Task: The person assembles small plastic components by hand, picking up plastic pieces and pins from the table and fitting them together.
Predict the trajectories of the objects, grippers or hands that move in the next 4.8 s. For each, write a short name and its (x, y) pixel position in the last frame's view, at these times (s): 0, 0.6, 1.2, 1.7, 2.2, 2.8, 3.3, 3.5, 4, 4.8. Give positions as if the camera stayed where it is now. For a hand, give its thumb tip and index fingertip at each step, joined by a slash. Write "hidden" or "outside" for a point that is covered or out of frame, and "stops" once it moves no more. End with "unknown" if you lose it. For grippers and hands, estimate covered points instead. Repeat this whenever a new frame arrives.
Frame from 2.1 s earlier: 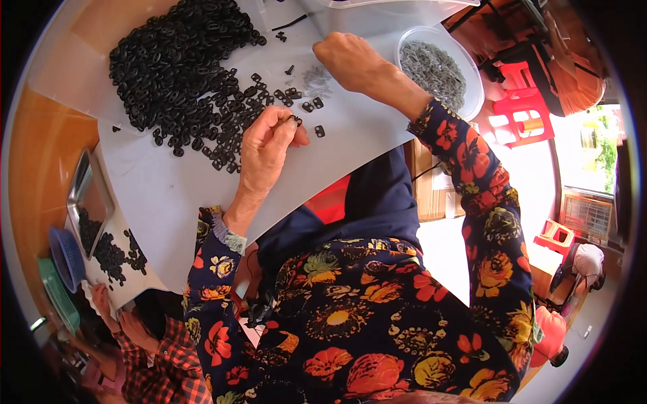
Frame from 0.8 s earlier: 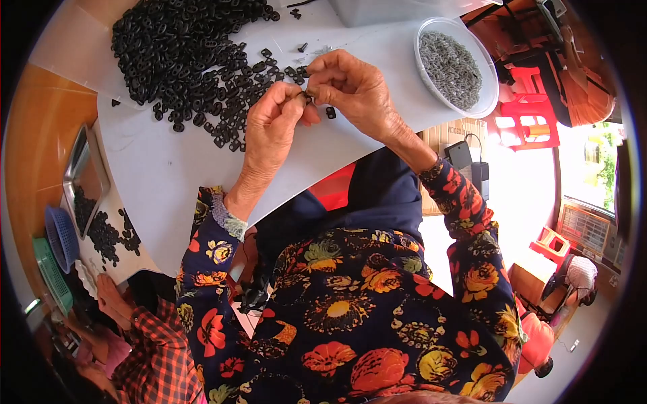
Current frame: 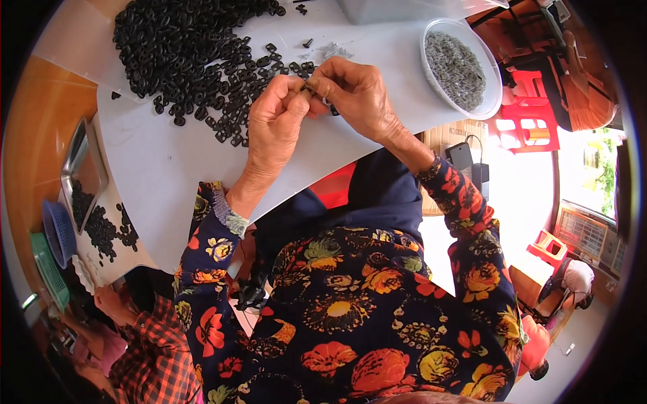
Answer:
small black plastic plunger: (307, 90) (303, 88) (306, 87) (314, 74) (304, 78) (306, 74) (306, 78) (308, 78) (302, 86) (306, 80)
black two-hole plastic housing: hidden hidden hidden hidden (263, 52) (297, 65) (299, 71) (301, 70) (272, 57) (294, 68)
left hand: (308, 93)/(313, 94) (298, 91)/(305, 90) (303, 88)/(308, 89) (264, 70)/(266, 62) (256, 70)/(256, 65) (288, 61)/(297, 73) (297, 76)/(298, 71) (297, 75)/(297, 69) (268, 62)/(276, 62) (287, 68)/(287, 76)
right hand: (314, 79)/(316, 86) (313, 79)/(314, 81) (316, 84)/(317, 86) (320, 79)/(319, 77) (312, 83)/(308, 79) (315, 73)/(311, 63) (313, 77)/(307, 70) (314, 79)/(310, 75) (311, 87)/(306, 83) (311, 79)/(313, 71)

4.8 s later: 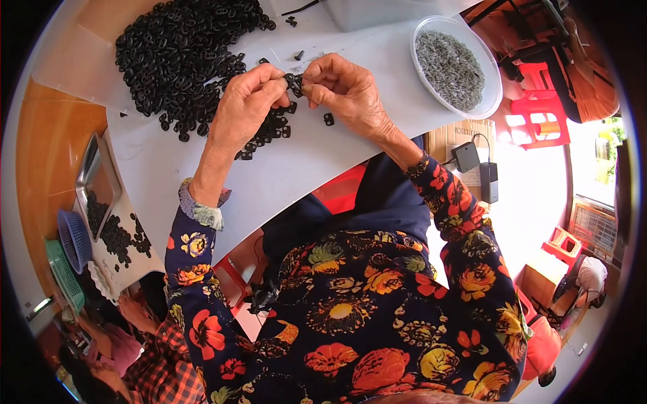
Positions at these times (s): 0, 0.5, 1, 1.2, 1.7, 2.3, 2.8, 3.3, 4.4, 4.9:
black two-hole plastic housing: (290, 80) (294, 79) (297, 82) (299, 82) (300, 80) (297, 85) (304, 92) (307, 91) hidden hidden
left hand: (283, 80)/(285, 88) (285, 79)/(291, 86) (288, 81)/(289, 92) (292, 80)/(291, 92) (294, 76)/(297, 90) (291, 78)/(290, 95) (296, 84)/(294, 94) (299, 83)/(297, 95) (318, 123)/(314, 129) (320, 119)/(316, 128)
right hand: (307, 89)/(308, 81) (310, 90)/(306, 82) (310, 92)/(309, 82) (311, 89)/(309, 80) (313, 85)/(311, 75) (303, 98)/(299, 77) (302, 106)/(303, 86) (304, 103)/(308, 87) outside (274, 57)/(271, 50)

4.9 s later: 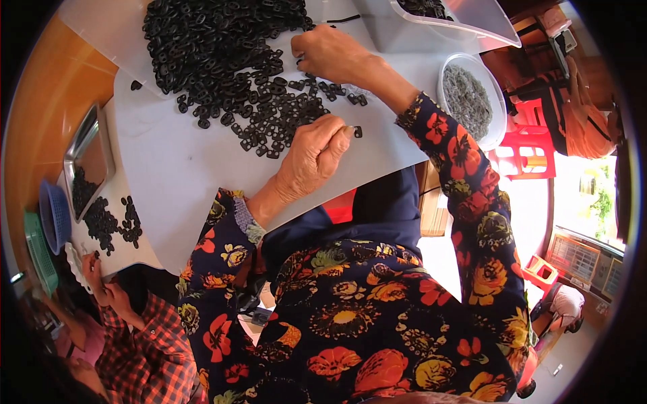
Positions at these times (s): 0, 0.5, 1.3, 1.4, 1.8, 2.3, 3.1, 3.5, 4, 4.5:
small black plastic plunger: hidden (304, 71) (330, 115) (333, 115) (338, 120) (329, 115) (334, 119) (334, 118) (334, 113) (331, 112)
tiny metal spring pin: hidden hidden hidden hidden hidden (343, 101) (335, 113) (334, 111) (331, 106) hidden
left hand: (350, 130)/(342, 138) (333, 109)/(331, 118) (326, 115)/(331, 115) (328, 116)/(333, 116) (332, 119)/(336, 122) (325, 114)/(329, 117) (331, 121)/(332, 123) (331, 119)/(332, 122) (332, 116)/(333, 115) (327, 116)/(326, 113)
right hand: (305, 61)/(302, 53) (314, 68)/(309, 60) (346, 94)/(344, 92) (345, 76)/(344, 74) (337, 70)/(341, 68) (351, 103)/(345, 98) (344, 112)/(337, 93) (344, 111)/(338, 95) (342, 109)/(336, 107) (342, 100)/(340, 99)

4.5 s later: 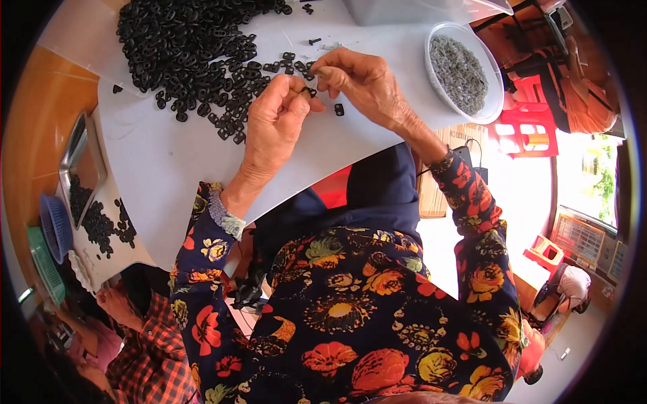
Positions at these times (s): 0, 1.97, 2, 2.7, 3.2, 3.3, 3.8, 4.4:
black two-hole plastic housing: hidden (263, 64) (264, 62) (312, 72) (318, 76) stops
left hand: (307, 97)/(306, 94) (259, 69)/(257, 64) (261, 68)/(259, 62) (303, 71)/(312, 80) (314, 70)/(305, 86) (313, 67)/(307, 84) (314, 73)/(311, 85) (314, 76)/(314, 85)
right hand: (321, 78)/(319, 78) (322, 97)/(321, 89) (322, 96)/(321, 89) (326, 85)/(321, 78) stops

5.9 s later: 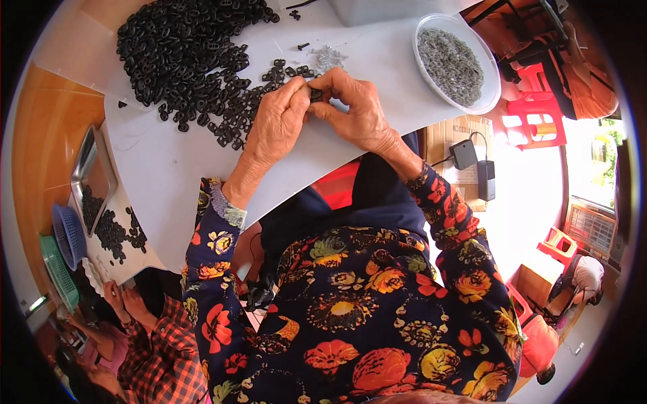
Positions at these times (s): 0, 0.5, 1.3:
right hand: (311, 107)/(317, 90) (315, 109)/(320, 94) (323, 93)/(313, 87)

